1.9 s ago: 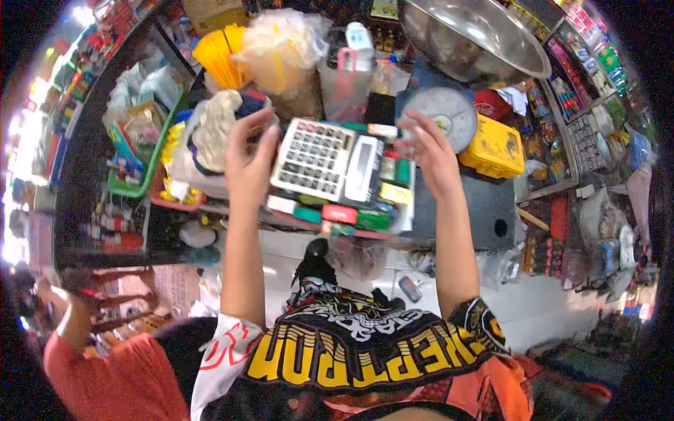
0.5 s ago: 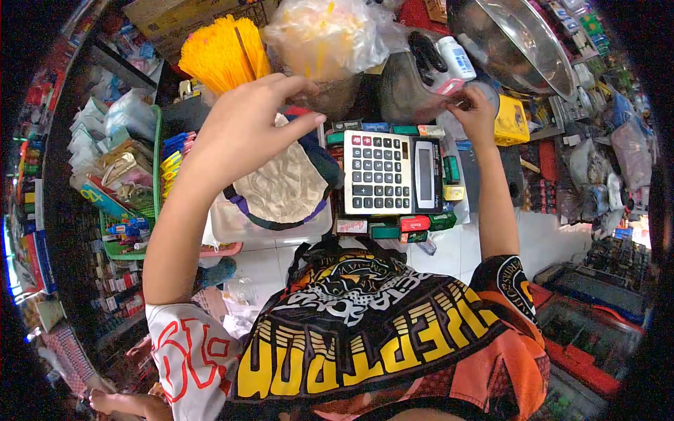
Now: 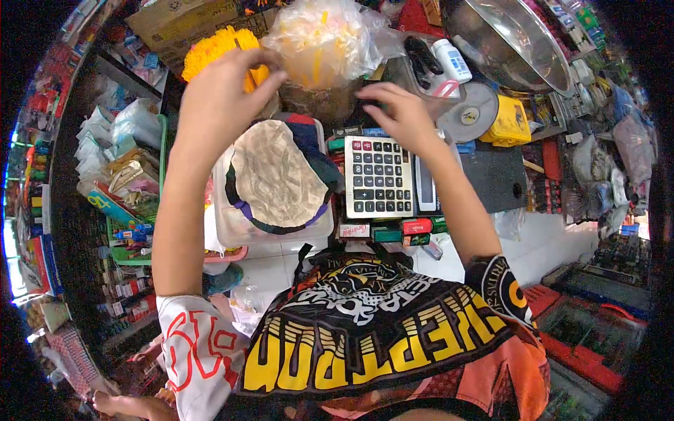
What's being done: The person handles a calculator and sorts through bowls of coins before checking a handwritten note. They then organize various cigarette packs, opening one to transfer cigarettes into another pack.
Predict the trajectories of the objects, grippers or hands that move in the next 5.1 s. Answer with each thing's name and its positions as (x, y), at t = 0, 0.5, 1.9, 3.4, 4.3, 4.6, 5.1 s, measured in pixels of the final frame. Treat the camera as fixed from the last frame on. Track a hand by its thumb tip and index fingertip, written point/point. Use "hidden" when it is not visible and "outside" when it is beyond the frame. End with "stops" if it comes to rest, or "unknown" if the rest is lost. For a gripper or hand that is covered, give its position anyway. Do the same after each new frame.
jar of yellow straws: (226, 63) (229, 79) (263, 55) stops
jar of plastic-wrapped straws: (322, 55) (324, 58) (351, 47) stops
left hand: (282, 80)/(265, 68) (205, 105)/(202, 109) (178, 94)/(174, 85) (539, 266)/(541, 262) (534, 270)/(531, 267) (524, 250)/(521, 248) (485, 213)/(478, 207)
right hand: (368, 110)/(362, 92) (337, 103)/(334, 94) (392, 130)/(384, 112) (535, 290)/(532, 289) (528, 264)/(523, 261) (534, 258)/(528, 257) (498, 230)/(495, 229)

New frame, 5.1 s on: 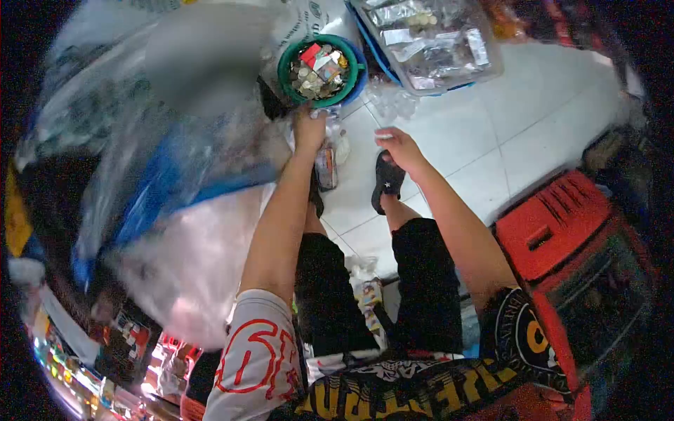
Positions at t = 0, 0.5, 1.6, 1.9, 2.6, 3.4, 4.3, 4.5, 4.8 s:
green bowl of coins: (318, 72) (319, 72) (423, 370) outside (102, 280) (92, 236) (97, 219) (58, 322) (58, 322)
left hand: (325, 109)/(310, 102) (287, 79)/(281, 72) (349, 351)/(338, 338) outside (83, 346)/(86, 340) (83, 347)/(83, 331) (81, 355)/(85, 337) (107, 353)/(127, 361) (190, 344)/(177, 308)
right hand: (375, 143)/(375, 136) (344, 81)/(350, 78) (522, 324)/(540, 320) unknown

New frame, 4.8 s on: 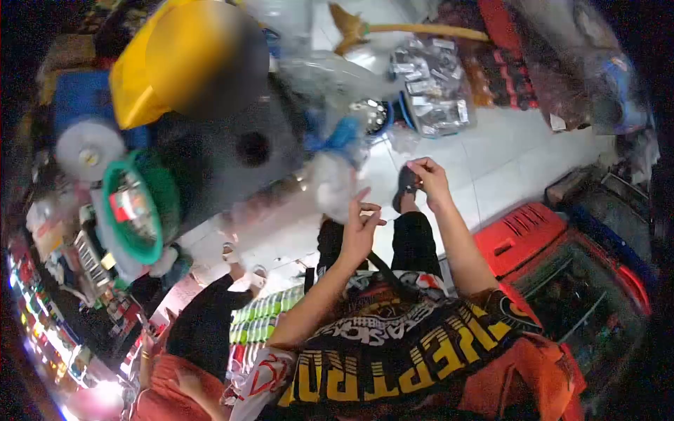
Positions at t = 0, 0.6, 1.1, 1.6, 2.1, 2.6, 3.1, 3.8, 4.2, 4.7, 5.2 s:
blue bowl of coins: (370, 116) (293, 113) (281, 113) (322, 198) (392, 222) (138, 224) (113, 222) (68, 217) (64, 218) (57, 219) (46, 226)
left hand: (378, 211)/(370, 193) (268, 126)/(261, 121) (245, 111)/(238, 108) (273, 202)/(265, 197) (270, 276)/(252, 273) (57, 343)/(61, 348) (45, 288)/(50, 286) (43, 300)/(51, 301) (51, 306)/(53, 293) (44, 317)/(49, 294) (46, 307)/(53, 288)
right hand: (408, 162)/(410, 165) (297, 148)/(304, 146) (293, 123)/(298, 120) (345, 189)/(346, 178) (440, 263)/(440, 243) (39, 311)/(32, 266) (54, 278)/(61, 271) unknown

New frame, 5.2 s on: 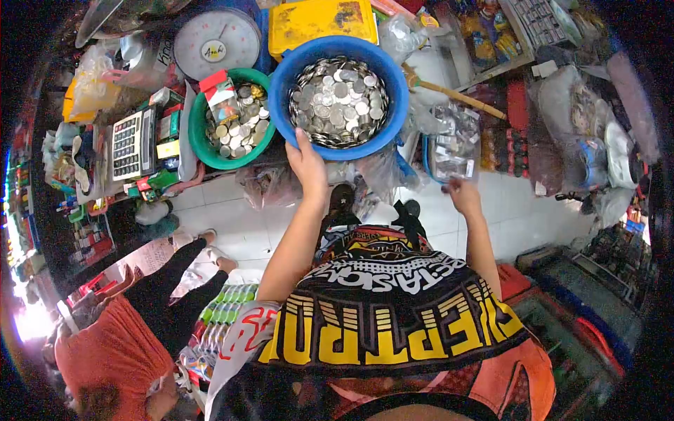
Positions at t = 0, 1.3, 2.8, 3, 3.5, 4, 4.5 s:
white desktop calculator: (133, 144) (133, 144) (344, 90) (351, 86) stops
left hand: (297, 130)/(301, 127) (186, 256)/(192, 256) (128, 209)/(122, 205) (134, 206)/(116, 187) (92, 166)/(77, 146) (78, 173)/(73, 162) (73, 170)/(68, 161)
right hand: (448, 187)/(452, 180) (273, 241)/(264, 217) (324, 86)/(377, 57) (162, 168)/(150, 134) (105, 165)/(103, 143) (108, 158)/(108, 135) (135, 187)/(128, 158)

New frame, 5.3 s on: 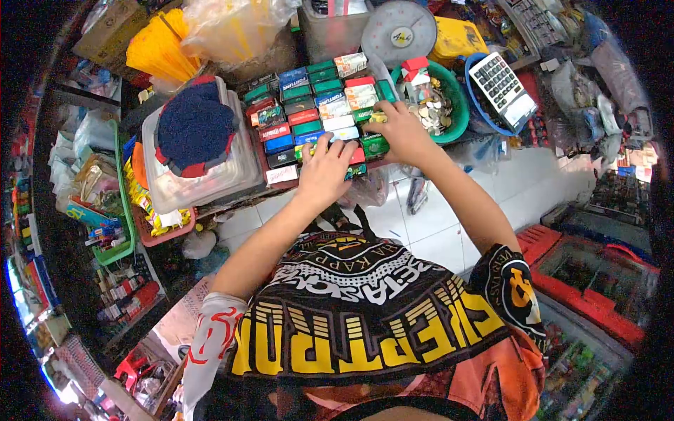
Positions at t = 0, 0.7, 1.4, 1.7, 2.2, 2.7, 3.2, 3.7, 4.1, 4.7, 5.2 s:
bunch of green and yellow cigarette packs: (375, 132) (471, 103) (458, 115) stops
bunch of red and teal cigarette packs: (353, 161) (356, 157) (453, 54) (454, 76) (450, 95) stops
white envelope: (385, 86) (385, 86) (385, 86) (385, 86) (391, 105) (385, 98) (439, 98) (382, 103) (386, 88) (380, 93) (389, 111)
handwritten paper notes: hidden hidden hidden hidden hidden hidden (423, 70) (362, 78) (285, 67) (302, 77) (359, 90)
left hand: (345, 179)/(354, 143) (357, 178)/(357, 137) (456, 77)/(451, 36) (463, 95)/(462, 56) (380, 114)/(368, 86) (342, 142)/(334, 113) (342, 127)/(314, 72) (362, 114)/(328, 55) (264, 81)/(262, 71) (291, 94)/(289, 76) (348, 96)/(340, 72)
right hand: (385, 156)/(369, 128) (462, 118)/(469, 102) (444, 149)/(479, 119) (445, 154)/(486, 137) (398, 129)/(408, 103) (394, 117)/(397, 73) (437, 119)/(470, 80) (406, 105)/(404, 89) (417, 97)/(416, 79) (410, 106)/(407, 83) (406, 106)/(406, 89)

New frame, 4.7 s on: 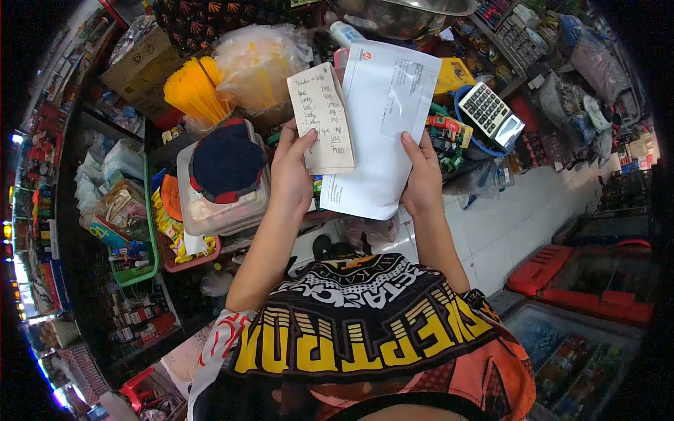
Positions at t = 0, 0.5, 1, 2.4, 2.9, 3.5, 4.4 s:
white envelope: (379, 128) (391, 142) (408, 134) (480, 115) stops
handwritten paper notes: (320, 119) (363, 127) (400, 137) (475, 109) stops
left hand: (313, 132)/(310, 118) (355, 132)/(348, 115) (391, 147)/(392, 123) (324, 172)/(318, 158) (339, 215)/(339, 178) (341, 213)/(336, 181) (336, 217)/(331, 187)
right hand: (401, 135)/(399, 118) (399, 136)/(400, 124) (407, 150)/(418, 124) (381, 156)/(373, 128) (375, 142)/(365, 120) (374, 142)/(366, 124) (376, 145)/(364, 129)

